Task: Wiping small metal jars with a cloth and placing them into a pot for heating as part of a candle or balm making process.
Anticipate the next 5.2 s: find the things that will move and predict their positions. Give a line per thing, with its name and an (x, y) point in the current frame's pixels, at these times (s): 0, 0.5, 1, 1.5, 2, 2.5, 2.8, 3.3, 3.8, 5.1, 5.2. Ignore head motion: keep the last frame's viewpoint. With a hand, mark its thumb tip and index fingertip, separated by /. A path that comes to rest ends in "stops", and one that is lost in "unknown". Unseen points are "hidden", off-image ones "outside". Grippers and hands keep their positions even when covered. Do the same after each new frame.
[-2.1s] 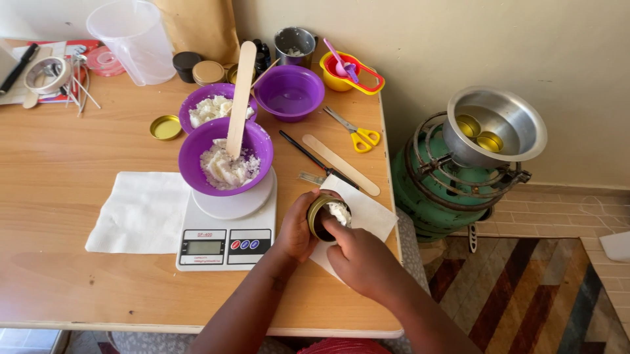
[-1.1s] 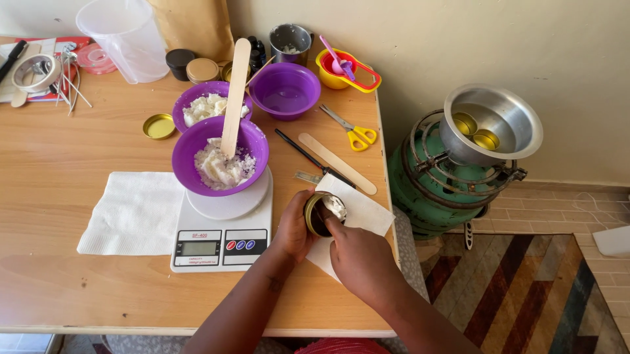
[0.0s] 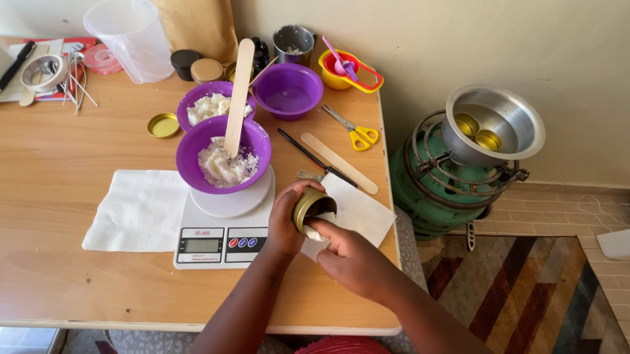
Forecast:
small gold metal tin: (313, 209) (309, 208) (308, 202) (317, 176) (312, 183) (309, 183) (306, 181) (317, 174) (311, 181) (323, 177) (325, 175)
crumpled white tissue: (317, 228) (314, 228) (315, 220) (324, 194) (320, 198) (310, 201) (306, 198) (326, 194) (317, 195) (333, 196) (335, 193)
left hand: (297, 189)/(319, 188) (293, 189)/(310, 186) (290, 182)/(305, 178) (309, 151)/(317, 161) (309, 163)/(314, 169) (302, 162)/(313, 160) (291, 162)/(302, 158) (299, 156)/(314, 152) (307, 154)/(315, 166) (298, 169)/(320, 153) (310, 166)/(315, 145)
right hand: (325, 255)/(300, 223) (317, 251)/(298, 222) (308, 241)/(295, 223) (328, 200)/(318, 198) (327, 208)/(318, 200) (314, 220)/(305, 198) (306, 218)/(300, 212) (315, 199)/(311, 203) (329, 204)/(316, 190) (316, 194)/(333, 221) (319, 197)/(316, 205)

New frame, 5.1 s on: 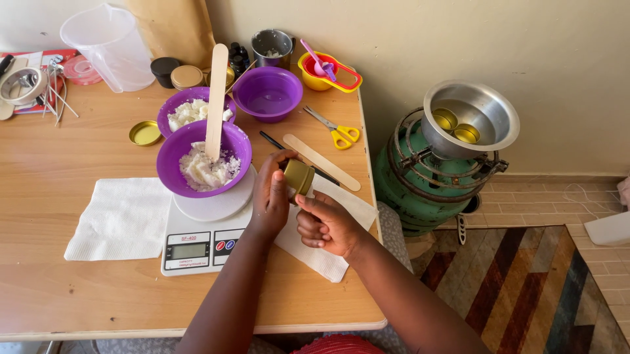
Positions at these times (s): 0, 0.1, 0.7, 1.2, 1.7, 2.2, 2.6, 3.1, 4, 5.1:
small gold metal tin: (298, 177) (302, 175) (294, 187) (293, 185) (302, 177) (292, 185) (294, 186) (299, 185) (288, 182) (291, 200)
crumpled white tissue: (308, 195) (312, 192) (296, 204) (295, 202) (316, 190) (298, 206) (297, 207) (310, 196) (325, 201) (340, 188)
left hand: (273, 170)/(295, 154) (285, 166)/(291, 146) (288, 161)/(301, 164) (284, 164)/(294, 162) (299, 171)/(302, 149) (286, 161)/(299, 163) (285, 164)/(297, 163) (286, 167)/(296, 160) (270, 161)/(288, 158) (288, 173)/(315, 178)
right hand: (292, 193)/(309, 219) (296, 197)/(294, 205) (301, 207)/(289, 195) (288, 214)/(278, 205) (297, 195)/(304, 205) (304, 203)/(295, 205) (289, 215)/(279, 209) (314, 194)/(338, 207) (328, 211)/(319, 206) (340, 194)/(346, 173)

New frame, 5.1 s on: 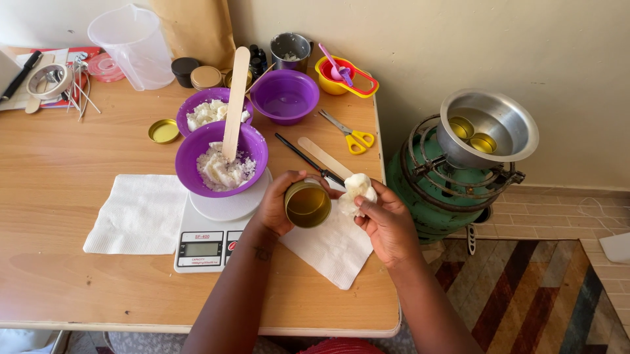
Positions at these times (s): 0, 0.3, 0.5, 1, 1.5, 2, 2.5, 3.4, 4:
small gold metal tin: (307, 203) (306, 203) (304, 198) (306, 198) (308, 205) (296, 187) (288, 182) (294, 188) (296, 176)
crumpled white tissue: (357, 193) (354, 197) (352, 198) (350, 197) (355, 202) (353, 190) (326, 141) (337, 136) (337, 136)
left hand: (306, 176)/(331, 182) (304, 175)/(331, 186) (299, 170)/(327, 183) (299, 168)/(325, 181) (306, 176)/(333, 188) (282, 161)/(313, 165) (272, 157)/(301, 159) (280, 161)/(312, 169) (278, 154)/(309, 159)
right hand: (356, 199)/(361, 178) (357, 203)/(358, 187) (356, 214)/(353, 184) (369, 190)/(352, 182) (362, 192)/(355, 190) (359, 184)/(359, 175) (332, 137)/(335, 130) (358, 225)/(357, 224) (345, 207)/(347, 202)

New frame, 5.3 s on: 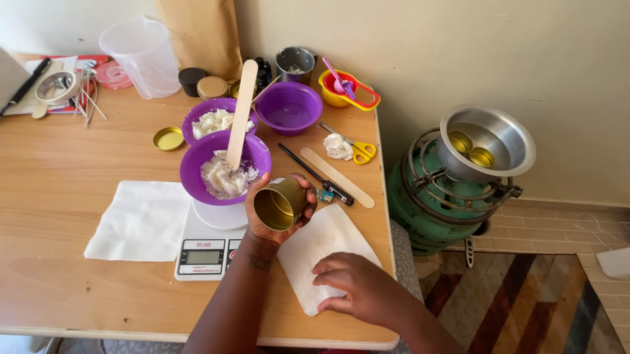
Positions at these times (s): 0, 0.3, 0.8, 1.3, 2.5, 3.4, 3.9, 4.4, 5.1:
small gold metal tin: (280, 204) (300, 188) (304, 190) (312, 177) (323, 189) (324, 191) (336, 199) (328, 197) (317, 190)
flat wooden stick: (338, 178) (338, 178) (338, 178) (338, 178) (345, 180) (377, 151) (376, 149) (410, 174) (370, 266)
flat white paper napkin: (328, 257) (329, 258) (330, 261) (327, 270) stops
left hand: (268, 175)/(303, 187) (283, 168)/(315, 167) (285, 170)/(318, 168) (323, 198)/(302, 165) (343, 205)/(317, 178) (344, 199)/(317, 185) (338, 220)/(342, 175) (333, 216)/(337, 173) (331, 202)/(324, 165)
right hand: (317, 311)/(315, 285) (326, 305)/(328, 305) (335, 282)/(335, 286) (369, 238)/(368, 226) (361, 209)/(364, 209) (354, 186)/(349, 186) (366, 183)/(354, 184) (349, 199)/(354, 189) (320, 226)/(329, 223)

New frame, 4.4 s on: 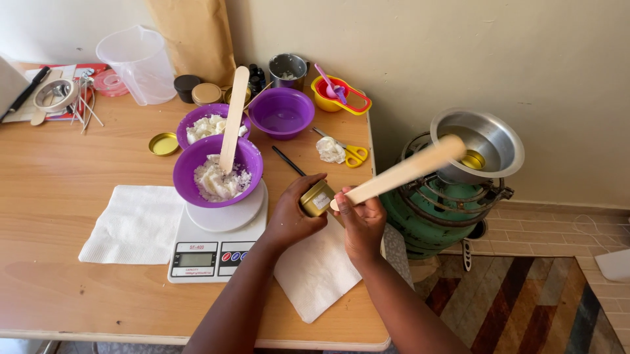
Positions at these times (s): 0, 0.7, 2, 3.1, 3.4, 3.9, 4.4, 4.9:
small gold metal tin: (317, 198) (306, 190) (310, 194) (313, 197) (312, 196) (313, 198) (319, 202) (312, 197)
flat wooden stick: (398, 174) (356, 264) (364, 270) (348, 281) (340, 283) (335, 284) (354, 288) (346, 286)
left hand: (323, 216)/(326, 174) (321, 202)/(312, 166) (325, 208)/(316, 174) (328, 209)/(320, 180) (328, 209)/(321, 180) (330, 211)/(323, 182) (334, 215)/(326, 187) (327, 213)/(320, 177)
right hand: (338, 200)/(343, 190) (308, 225)/(316, 222) (324, 230)/(321, 225) (316, 232)/(325, 244) (314, 232)/(321, 244) (311, 232)/(320, 244) (320, 239)/(330, 250) (315, 235)/(323, 247)

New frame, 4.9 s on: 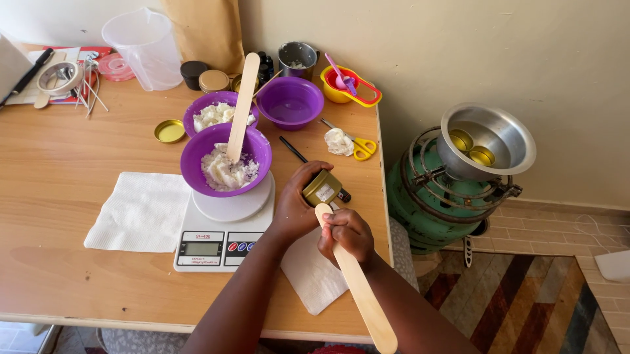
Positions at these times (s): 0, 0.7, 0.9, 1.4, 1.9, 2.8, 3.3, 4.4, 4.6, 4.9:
flat wooden stick: (355, 278) (346, 277) (345, 278) (343, 278) (360, 275) (348, 277) (362, 275) (374, 272) (373, 275) (364, 270)
left hand: (336, 204)/(331, 168) (338, 203)/(332, 171) (339, 205)/(333, 172) (339, 206)/(334, 173) (338, 204)/(332, 172) (339, 205)/(332, 175) (341, 204)/(333, 176) (339, 207)/(339, 178) (340, 205)/(333, 175) (340, 201)/(333, 172)
right hand: (325, 227)/(332, 239) (321, 228)/(328, 237) (321, 229)/(327, 238) (321, 227)/(326, 235) (328, 225)/(337, 237) (324, 226)/(331, 236) (329, 227)/(337, 237) (342, 223)/(354, 237) (337, 225)/(347, 238) (330, 222)/(341, 234)

